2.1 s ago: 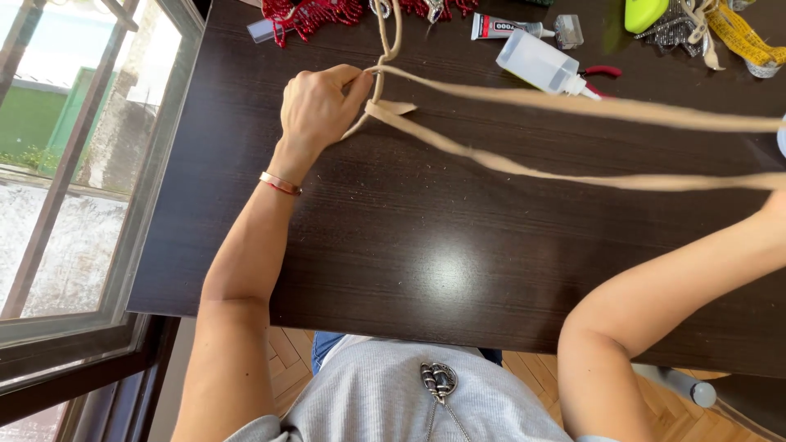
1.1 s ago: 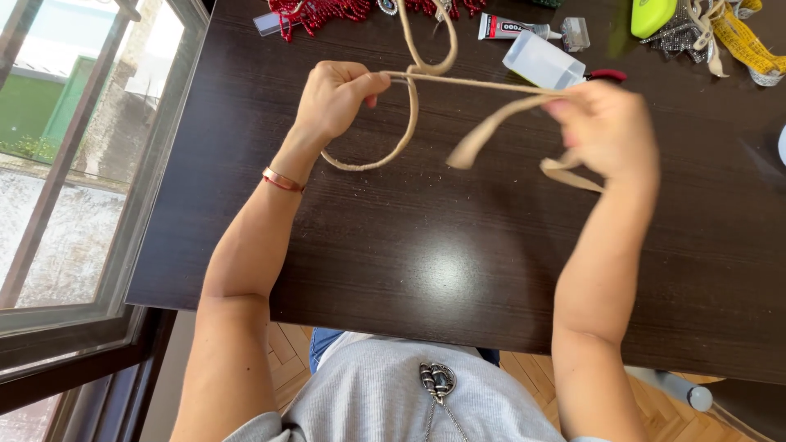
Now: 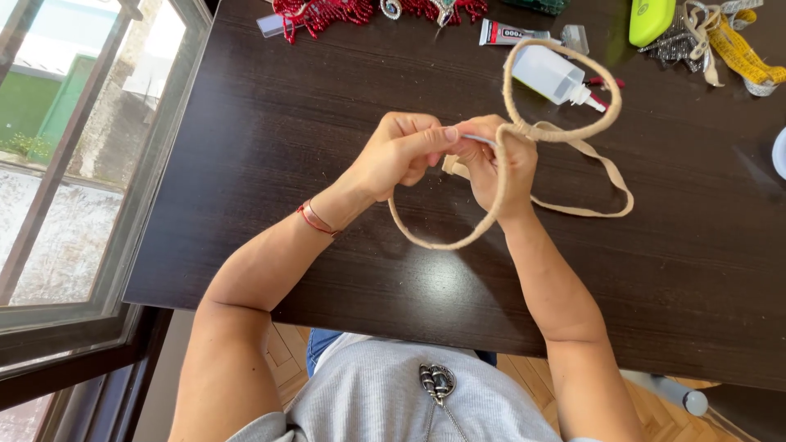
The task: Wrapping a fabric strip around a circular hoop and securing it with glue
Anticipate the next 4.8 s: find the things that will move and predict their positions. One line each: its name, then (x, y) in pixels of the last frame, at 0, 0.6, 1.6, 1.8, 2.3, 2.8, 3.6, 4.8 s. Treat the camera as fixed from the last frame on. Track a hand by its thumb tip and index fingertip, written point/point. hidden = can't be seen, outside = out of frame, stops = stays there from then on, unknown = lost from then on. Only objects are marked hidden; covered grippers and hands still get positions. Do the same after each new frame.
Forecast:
fabric-wrapped double wire hoop: (507, 128) (487, 92) (491, 103) (492, 104) (426, 76) (406, 80) (437, 144) (495, 121)
long beige fabric strip: (589, 153) (590, 153) (584, 151) (579, 151) (512, 129) (593, 193) (522, 134) (570, 156)
left hand: (451, 129)/(441, 156) (450, 113)/(458, 103) (444, 147)/(445, 136) (451, 135)/(444, 127) (408, 90)/(394, 105) (385, 92)/(382, 101) (406, 137)/(411, 142) (456, 126)/(446, 153)
right hand: (452, 134)/(454, 130) (471, 129)/(476, 101) (454, 120)/(450, 123) (457, 125)/(452, 129) (612, 111)/(615, 74) (732, 147)/(743, 112) (563, 117)/(552, 118) (442, 133)/(446, 125)

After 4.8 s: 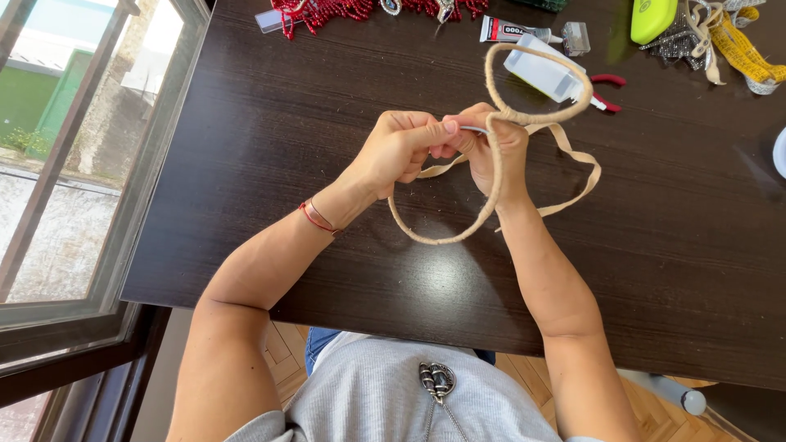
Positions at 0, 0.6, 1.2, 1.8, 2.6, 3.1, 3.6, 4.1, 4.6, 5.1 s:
fabric-wrapped double wire hoop: (496, 117) (505, 115) (469, 79) (485, 100) (470, 152) (422, 161) (478, 121) (463, 84) (487, 104) (475, 83)
long beige fabric strip: (571, 152) (573, 153) (555, 133) (565, 146) (516, 142) (537, 147) (549, 182) (507, 194) (541, 180) (560, 179)
left hand: (457, 122)/(446, 149) (465, 135)/(476, 119) (438, 113)/(449, 101) (435, 147)/(445, 129) (453, 148)/(426, 159) (390, 136)/(381, 151) (438, 114)/(430, 139) (425, 89)/(427, 118) (437, 103)/(441, 125) (439, 113)/(446, 102)
right hand: (443, 129)/(447, 121) (459, 128)/(461, 134) (433, 144)/(457, 121) (453, 120)/(452, 121) (573, 92)/(567, 75) (673, 105)/(684, 112) (447, 146)/(448, 107) (493, 138)/(503, 88) (435, 123)/(442, 113) (453, 125)/(469, 97)

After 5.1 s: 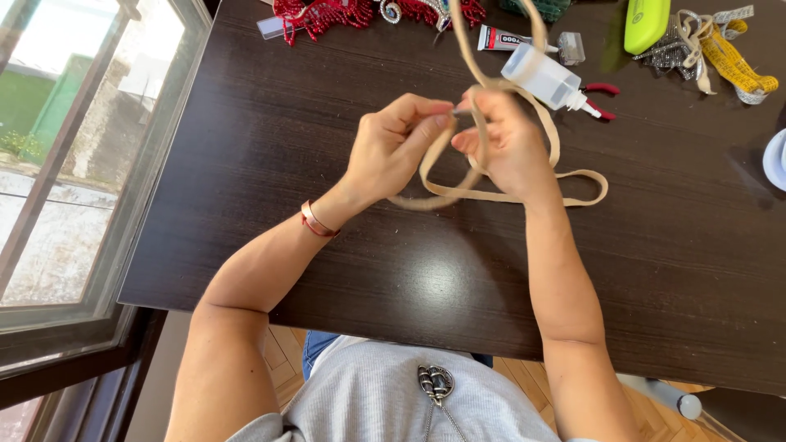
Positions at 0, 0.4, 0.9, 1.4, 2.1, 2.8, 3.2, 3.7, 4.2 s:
fabric-wrapped double wire hoop: (476, 90) (463, 85) (478, 107) (475, 124) (425, 129) (463, 87) (484, 112) (492, 117) (459, 73)
long beige fabric strip: (559, 184) (541, 175) (549, 173) (561, 174) (529, 151) (492, 177) (538, 175) (546, 177) (483, 202)
left hand: (441, 118)/(448, 108) (434, 118)/(443, 110) (435, 128)/(444, 129) (448, 134)/(444, 130) (387, 125)/(379, 126) (427, 101)/(407, 115) (450, 120)/(441, 130) (455, 140)/(459, 115) (431, 108)/(439, 101)
right hand: (454, 130)/(471, 104) (426, 152)/(451, 126) (448, 120)/(448, 117) (467, 123)/(470, 116) (625, 139)/(628, 149) (514, 124)/(520, 105) (437, 135)/(444, 103) (453, 130)/(451, 123) (482, 120)/(488, 117)

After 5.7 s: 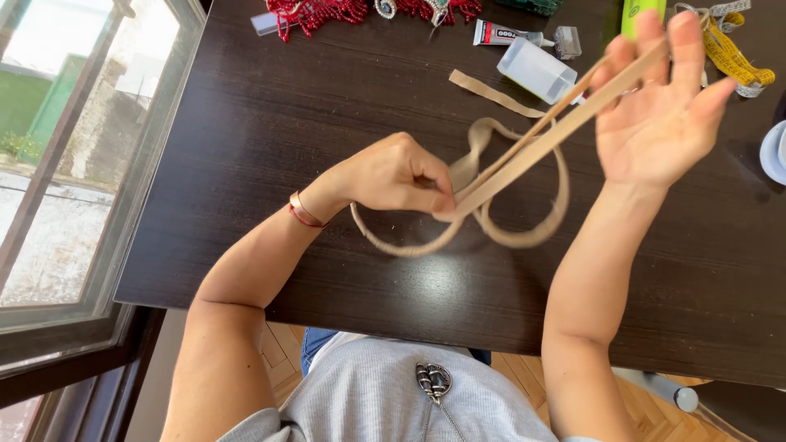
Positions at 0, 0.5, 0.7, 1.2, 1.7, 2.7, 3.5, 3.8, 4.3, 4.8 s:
fabric-wrapped double wire hoop: (473, 206) (395, 127) (374, 66) (418, 62) (466, 108) (438, 76) (467, 106) (465, 111) (470, 200) (430, 108)
long beige fabric strip: (540, 145) (499, 136) (498, 126) (511, 164) (552, 146) (561, 145) (557, 149) (555, 149) (513, 124) (491, 153)
left hand: (451, 202)/(447, 205) (367, 129)/(368, 132) (345, 85)/(343, 95) (395, 86)/(392, 101) (448, 123)/(440, 136) (416, 105)/(427, 97) (432, 127)/(443, 126) (446, 140)/(445, 134) (451, 205)/(444, 209) (411, 118)/(409, 127)
right hand: (721, 85)/(675, 25) (649, 96)/(619, 115) (684, 109)/(647, 134) (525, 120)/(539, 96) (429, 133)/(435, 112) (460, 119)/(470, 114) (445, 119)/(447, 118) (454, 119)/(453, 123) (648, 76)/(623, 20) (590, 102)/(581, 120)

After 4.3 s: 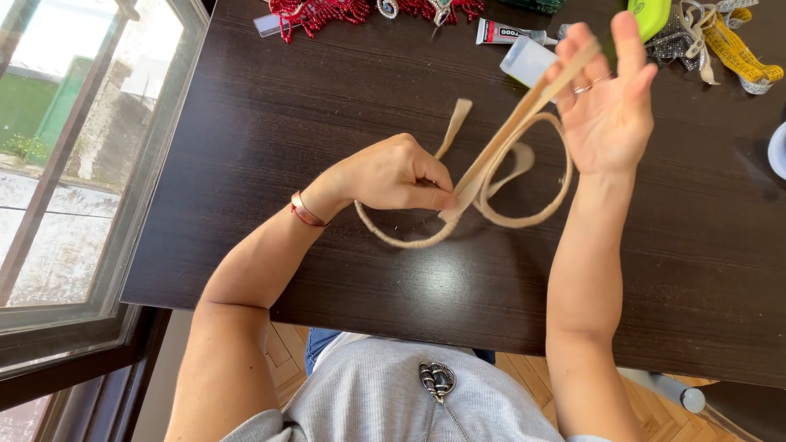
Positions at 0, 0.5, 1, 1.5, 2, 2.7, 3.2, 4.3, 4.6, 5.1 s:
fabric-wrapped double wire hoop: (473, 199) (432, 107) (466, 128) (451, 98) (464, 105) (468, 106) (452, 83) (467, 190) (451, 192) (375, 52)
long beige fabric strip: (516, 123) (494, 151) (479, 163) (534, 151) (549, 149) (556, 153) (549, 155) (522, 125) (522, 160) (551, 179)
left hand: (453, 204)/(447, 209) (413, 117)/(411, 127) (456, 136)/(457, 142) (434, 112)/(434, 120) (450, 120)/(437, 144) (442, 126)/(453, 117) (432, 111)/(443, 103) (451, 189)/(444, 191) (429, 193)/(423, 192) (363, 71)/(363, 86)
right hand: (653, 72)/(627, 16) (594, 100)/(585, 117) (450, 135)/(453, 112) (567, 122)/(578, 92) (425, 133)/(431, 119) (443, 137)/(440, 148) (422, 150)/(452, 120) (653, 80)/(623, 24) (680, 71)/(653, 67) (673, 120)/(671, 149)

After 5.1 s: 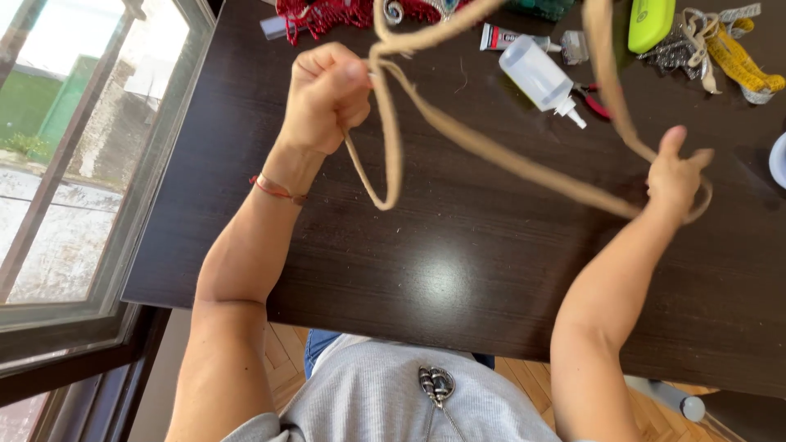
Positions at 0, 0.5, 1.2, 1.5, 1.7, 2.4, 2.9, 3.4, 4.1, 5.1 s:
fabric-wrapped double wire hoop: (378, 50) (456, 100) (468, 111) (439, 72) (435, 73) (458, 104) (461, 131) (447, 175) (451, 166) (443, 154)
long beige fabric strip: (553, 180) (599, 226) (598, 228) (592, 225) (586, 227) (595, 221) (619, 128) (537, 144) (523, 134) (540, 139)
left hand: (367, 70)/(366, 84) (442, 113)/(438, 128) (450, 132)/(455, 123) (427, 103)/(433, 98) (424, 101)/(431, 97) (439, 134)/(448, 121) (448, 144)/(445, 148) (425, 179)/(429, 183) (431, 172)/(435, 174) (427, 168)/(430, 169)
right hand: (675, 123)/(672, 152) (436, 137)/(450, 85) (440, 127)/(446, 142) (466, 117)/(482, 82) (440, 147)/(454, 120) (449, 116)/(451, 116) (508, 124)/(506, 114) (704, 91)/(676, 86) (515, 147)/(515, 85) (587, 98)/(587, 85)

